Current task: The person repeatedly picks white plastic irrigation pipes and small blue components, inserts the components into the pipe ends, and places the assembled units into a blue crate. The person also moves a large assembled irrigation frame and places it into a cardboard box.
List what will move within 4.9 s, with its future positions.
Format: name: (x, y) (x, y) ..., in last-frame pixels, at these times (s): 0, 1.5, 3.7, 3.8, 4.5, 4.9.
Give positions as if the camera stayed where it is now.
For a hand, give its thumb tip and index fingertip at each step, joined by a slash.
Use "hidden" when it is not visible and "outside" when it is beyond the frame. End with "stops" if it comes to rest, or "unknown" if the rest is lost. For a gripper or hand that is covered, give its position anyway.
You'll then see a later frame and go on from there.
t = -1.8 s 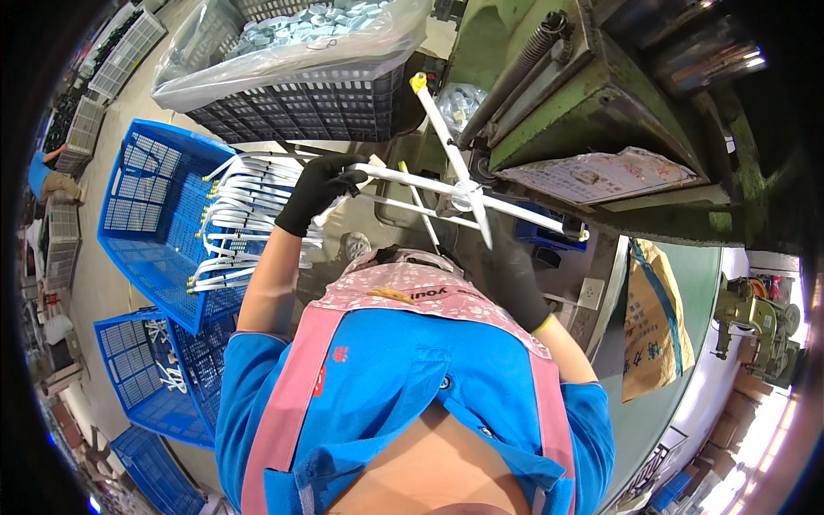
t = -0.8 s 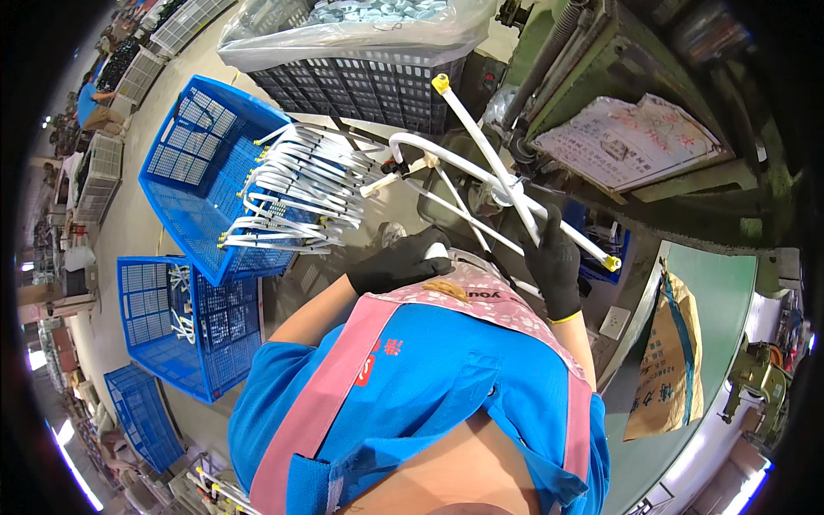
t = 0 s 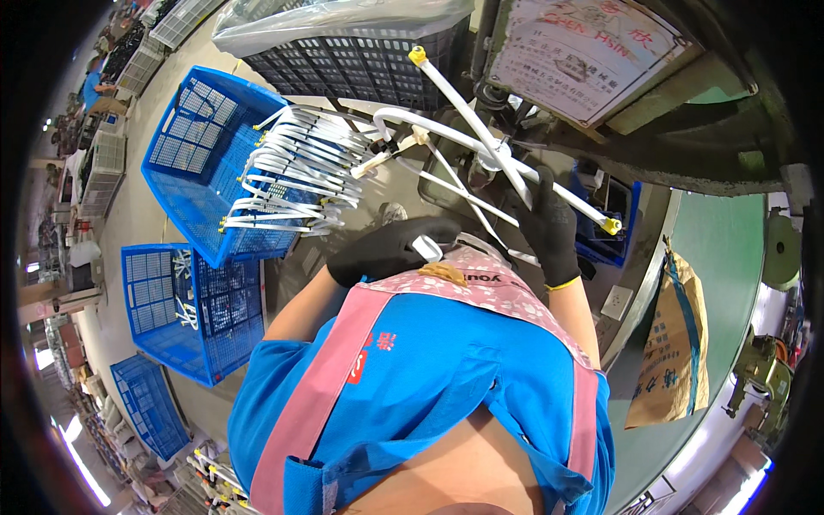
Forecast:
white folding tube frame with yellow tips: (487, 167) (491, 176) (464, 263) (460, 236) (449, 208) (444, 196)
pale blue round connector cap: (426, 247) (499, 165) hidden hidden hidden hidden
left hand: (433, 264)/(453, 226) (432, 132)/(444, 114) (366, 202)/(371, 191) (366, 160)/(367, 156) (386, 2)/(386, 3) (397, 33)/(403, 23)
right hand: (510, 198)/(537, 163) (534, 199)/(547, 190) (546, 296)/(546, 289) (541, 283)/(542, 276) (488, 267)/(496, 256) (467, 266)/(478, 252)

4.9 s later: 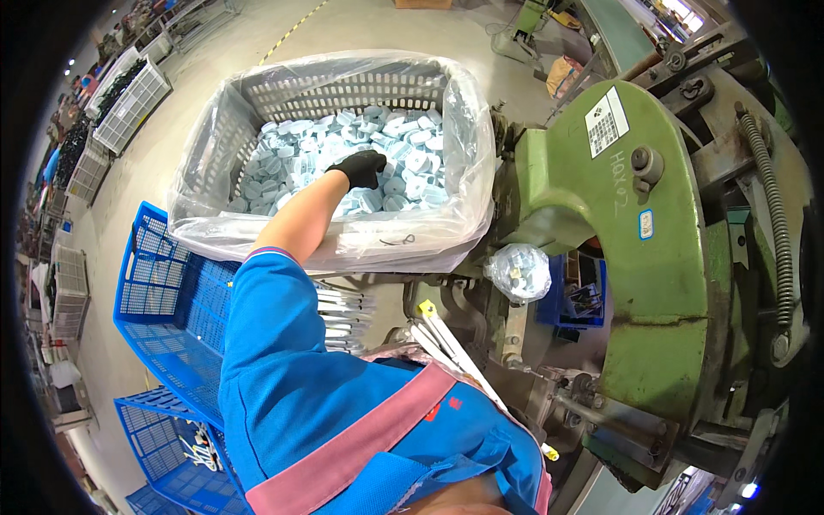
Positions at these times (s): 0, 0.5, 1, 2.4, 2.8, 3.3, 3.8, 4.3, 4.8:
white folding tube frame with yellow tips: (463, 364) (459, 359) (463, 361) (514, 399) (511, 378) (501, 364) (502, 363) (497, 349) (516, 363)
pale blue round connector half: hidden (371, 144) (445, 241) (515, 354) (520, 353) hidden hidden hidden hidden
pale blue round connector cap: hidden hidden hidden hidden (438, 378) (447, 371) (449, 355) (461, 367) (504, 373)
left hand: (374, 184)/(378, 169) (374, 152)/(377, 143) (464, 266)/(466, 236) (520, 366)/(514, 349) (449, 371)/(453, 364) (458, 362)/(463, 347) (457, 349)/(458, 341) (472, 360)/(483, 347) (515, 386)/(514, 357)
right hand: (500, 421)/(505, 407) (494, 415)/(501, 401) (510, 402)/(511, 386) (550, 409)/(554, 392) (548, 379)/(550, 361) (545, 362)/(547, 349) (544, 364)/(544, 347) (544, 369)/(554, 348) (541, 381)/(554, 366)

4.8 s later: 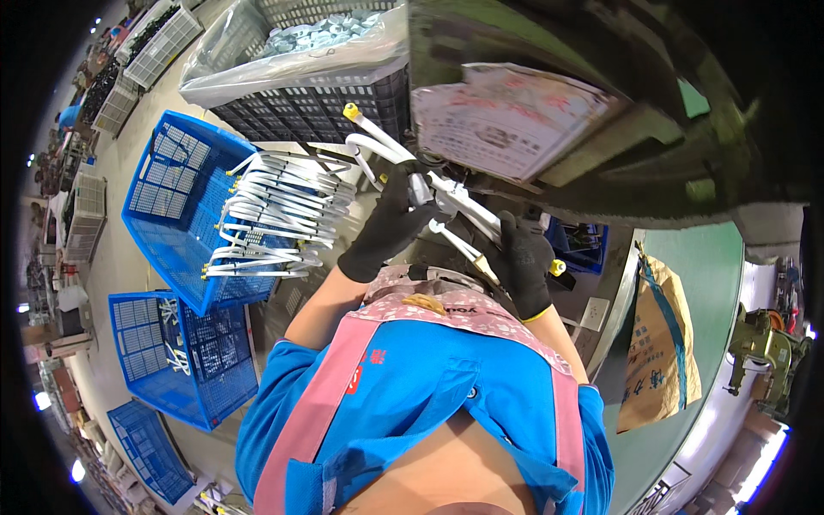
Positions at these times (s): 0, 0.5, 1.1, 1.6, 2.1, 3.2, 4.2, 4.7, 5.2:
white folding tube frame with yellow tips: (451, 209) (464, 212) (448, 211) (450, 208) (452, 206) (315, 406) outside outside outside
pale blue round connector cap: (418, 189) (454, 193) (459, 200) (467, 199) (471, 194) hidden hidden hidden hidden
left hand: (433, 212)/(430, 172) (467, 212)/(460, 176) (396, 166)/(405, 154) (404, 158)/(408, 152) (400, 156)/(412, 145) (292, 410)/(262, 412) outside outside outside
right hand: (485, 242)/(499, 223) (486, 236)/(499, 218) (498, 227)/(509, 213) (501, 235)/(518, 219) (507, 229)/(523, 217) (388, 391)/(382, 389) (244, 494)/(226, 497) (163, 440)/(156, 433) (152, 508)/(127, 506)

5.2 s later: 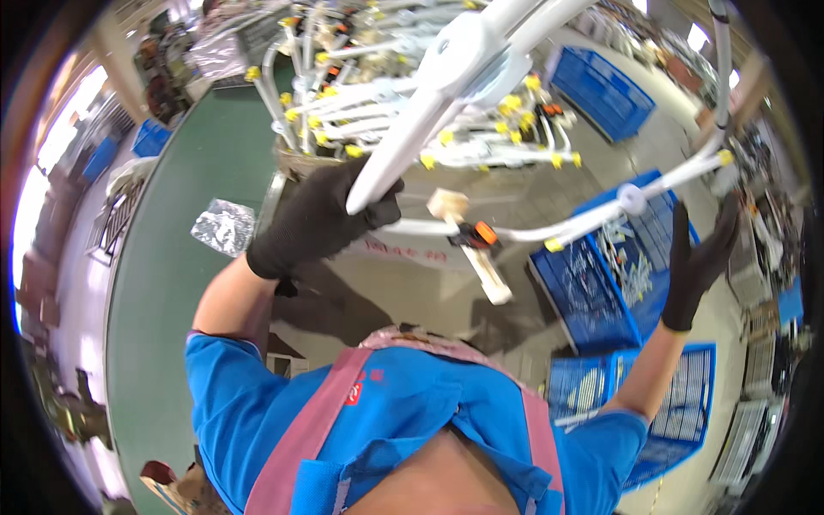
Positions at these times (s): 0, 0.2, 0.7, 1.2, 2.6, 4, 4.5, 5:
white folding tube frame with yellow tips: (554, 148) (583, 182) (577, 246) (596, 272) (238, 69) (245, 55) (261, 34) (275, 15)
left hand: (393, 215)/(389, 192) (436, 215)/(432, 183) (501, 181)/(503, 173) (483, 192)/(517, 197) (171, 117)/(180, 111) (222, 35)/(223, 38) (246, 23)/(237, 26) (274, 42)/(265, 41)
right hand: (682, 205)/(723, 194) (655, 210)/(682, 179) (619, 318)/(648, 308) (685, 314)/(706, 308) outside (307, 35)/(299, 25) (301, 39)/(307, 18) (292, 30)/(300, 31)

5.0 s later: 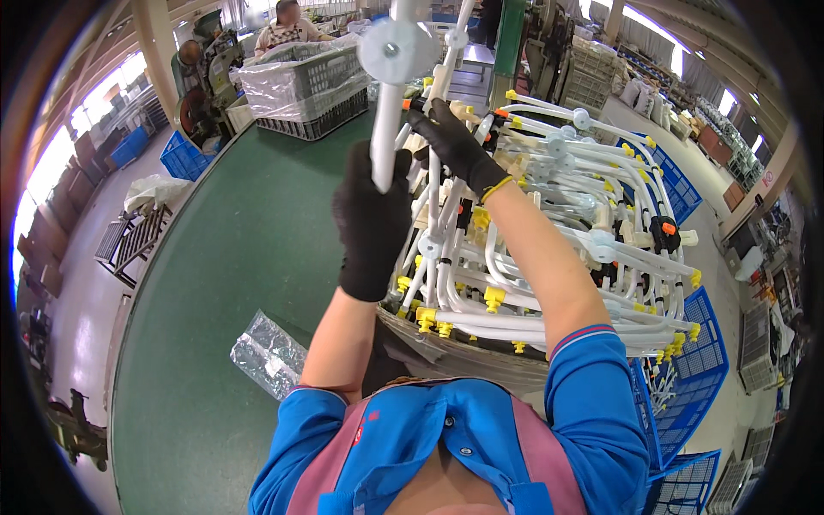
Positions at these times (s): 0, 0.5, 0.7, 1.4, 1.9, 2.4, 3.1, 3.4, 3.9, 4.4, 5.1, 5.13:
white folding tube frame with yellow tips: (406, 103) (413, 148) (405, 166) (386, 176) (404, 198) (365, 171) (385, 149) (366, 168) (385, 143) (385, 143) hidden hidden
left hand: (402, 163)/(386, 156) (410, 213)/(390, 207) (408, 217)/(387, 212) (408, 230)/(364, 207) (394, 256)/(346, 219) (416, 229)/(364, 202) (409, 232)/(358, 205) (408, 247)/(355, 213) (394, 305)/(375, 278) (531, 449)/(540, 442) (624, 448)/(624, 444) (632, 443)/(631, 441)
right hand: (409, 120)/(416, 120) (407, 162)/(399, 122) (400, 124)/(391, 91) (378, 106)/(390, 67) (389, 152)/(408, 139) (302, 171)/(320, 127) (340, 78)/(364, 63) (318, 132)/(352, 95) (384, 291)/(411, 226) (545, 475)/(547, 473) (579, 513)/outside (586, 511)/(582, 514)

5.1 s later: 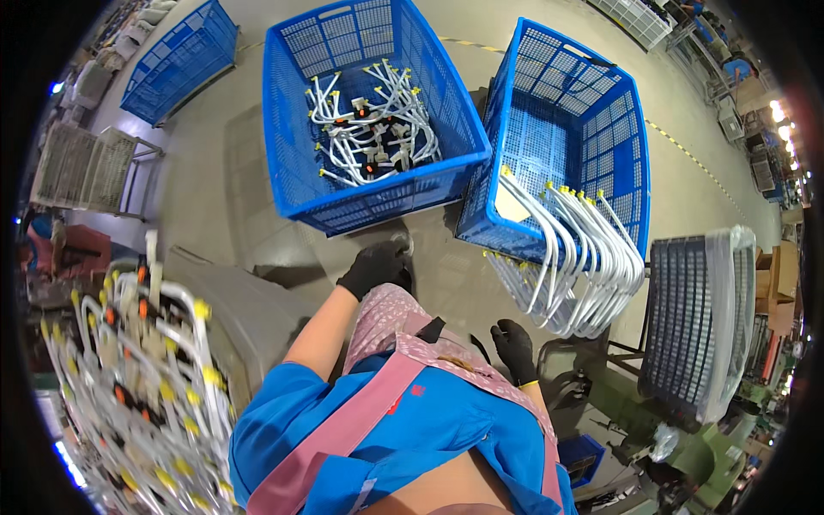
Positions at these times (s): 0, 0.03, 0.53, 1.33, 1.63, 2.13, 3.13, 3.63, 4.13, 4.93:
white U-tube with black and orange bracket: (367, 174) (367, 174) (367, 174) (359, 186) (357, 147) (329, 132) (361, 241) (366, 179) (617, 290) (636, 488)
plain white U-tube with yellow tips: (541, 264) (541, 264) (541, 264) (541, 264) (541, 264) (541, 264) (536, 245) (597, 297) (578, 417) (575, 473)
left hand: (406, 268)/(405, 258) (407, 246)/(406, 237) (424, 185)/(422, 187) (394, 197)/(396, 185) (359, 153)/(366, 150) (309, 114)/(312, 106) (315, 216)/(326, 210) (359, 197)/(364, 188) (576, 328)/(578, 310) (636, 459)/(639, 459)
right hand: (491, 336)/(497, 330) (493, 322)/(500, 317) (499, 263)/(509, 247) (500, 263)/(503, 264) (498, 256)/(499, 255) (502, 235)/(515, 229) (542, 268)/(552, 260) (607, 328)/(616, 318) (610, 472)/(608, 479) (572, 512)/(574, 514)

